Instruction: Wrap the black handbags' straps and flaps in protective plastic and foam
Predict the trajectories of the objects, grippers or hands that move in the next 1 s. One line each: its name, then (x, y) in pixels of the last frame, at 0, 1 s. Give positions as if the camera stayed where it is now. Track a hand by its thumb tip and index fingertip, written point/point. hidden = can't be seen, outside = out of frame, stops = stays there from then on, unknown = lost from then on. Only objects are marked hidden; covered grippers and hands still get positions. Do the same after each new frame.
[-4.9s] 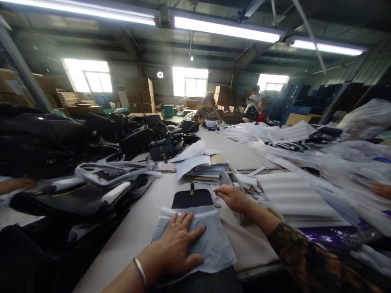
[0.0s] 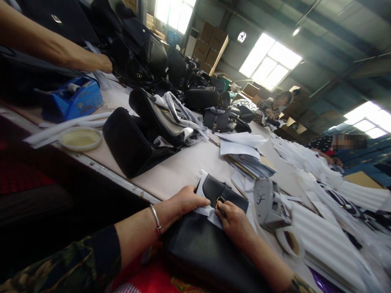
translucent white protective sheet: (209, 212) (212, 203)
left hand: (210, 203)/(206, 198) (216, 179)/(212, 192)
right hand: (218, 209)/(214, 209) (237, 220)/(233, 204)

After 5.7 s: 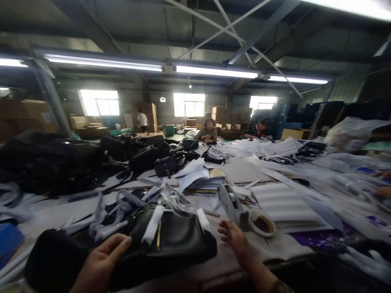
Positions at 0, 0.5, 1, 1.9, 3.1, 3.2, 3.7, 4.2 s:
black handbag with gold zipper and wrapped strap: (168, 240) (181, 270) (188, 274) (186, 269) (172, 249) (169, 248) (181, 271) (172, 292)
left hand: (134, 241)/(128, 247) (134, 284)/outside unknown
right hand: (227, 221)/(219, 225) (207, 225)/(205, 222) (214, 231)/(213, 228) unknown

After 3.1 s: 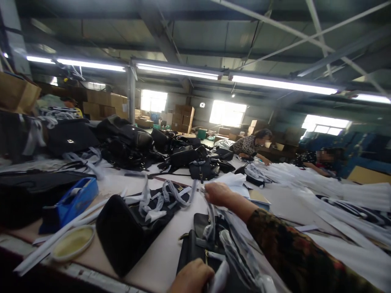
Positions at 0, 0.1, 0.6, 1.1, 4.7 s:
black handbag with gold zipper and wrapped strap: (217, 265) (222, 265) outside outside (223, 283)
left hand: (219, 292)/(213, 286) (225, 282)/(220, 262) (230, 223)/(229, 230) unknown
right hand: (204, 197)/(203, 197) (206, 187)/(205, 187) (222, 187)/(223, 182) (231, 255)/(223, 277) (208, 221)/(210, 221)

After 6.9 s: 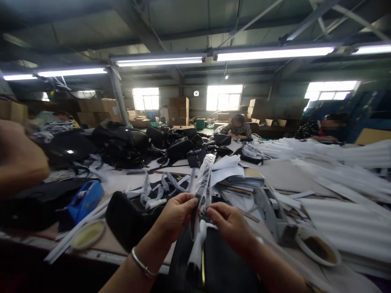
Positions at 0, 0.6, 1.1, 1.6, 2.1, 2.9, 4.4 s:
black handbag with gold zipper and wrapped strap: (211, 260) (224, 267) (224, 263) (223, 265) stops
left hand: (202, 199)/(198, 201) (216, 204)/(206, 204) (210, 205)/(207, 208) (213, 219)/(214, 223) (211, 221)/(205, 230) (212, 232)/(220, 236) (211, 230)/(208, 240)
right hand: (209, 207)/(205, 211) (210, 229)/(212, 236) (218, 219)/(217, 229) (211, 221)/(215, 234) (216, 226)/(210, 221) (206, 227)/(207, 233) (211, 245)/(204, 249)

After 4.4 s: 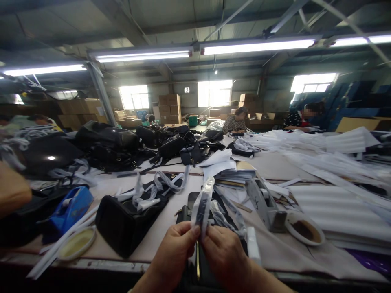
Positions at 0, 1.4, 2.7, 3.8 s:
black handbag with gold zipper and wrapped strap: (213, 260) (210, 255) (213, 254) (214, 249)
left hand: (202, 226)/(200, 237) (203, 228)/(200, 239) (203, 222)/(203, 230) (203, 217)/(204, 224)
right hand: (203, 241)/(196, 246) (197, 232)/(201, 241) (200, 223)/(203, 235) (208, 218)/(200, 204)

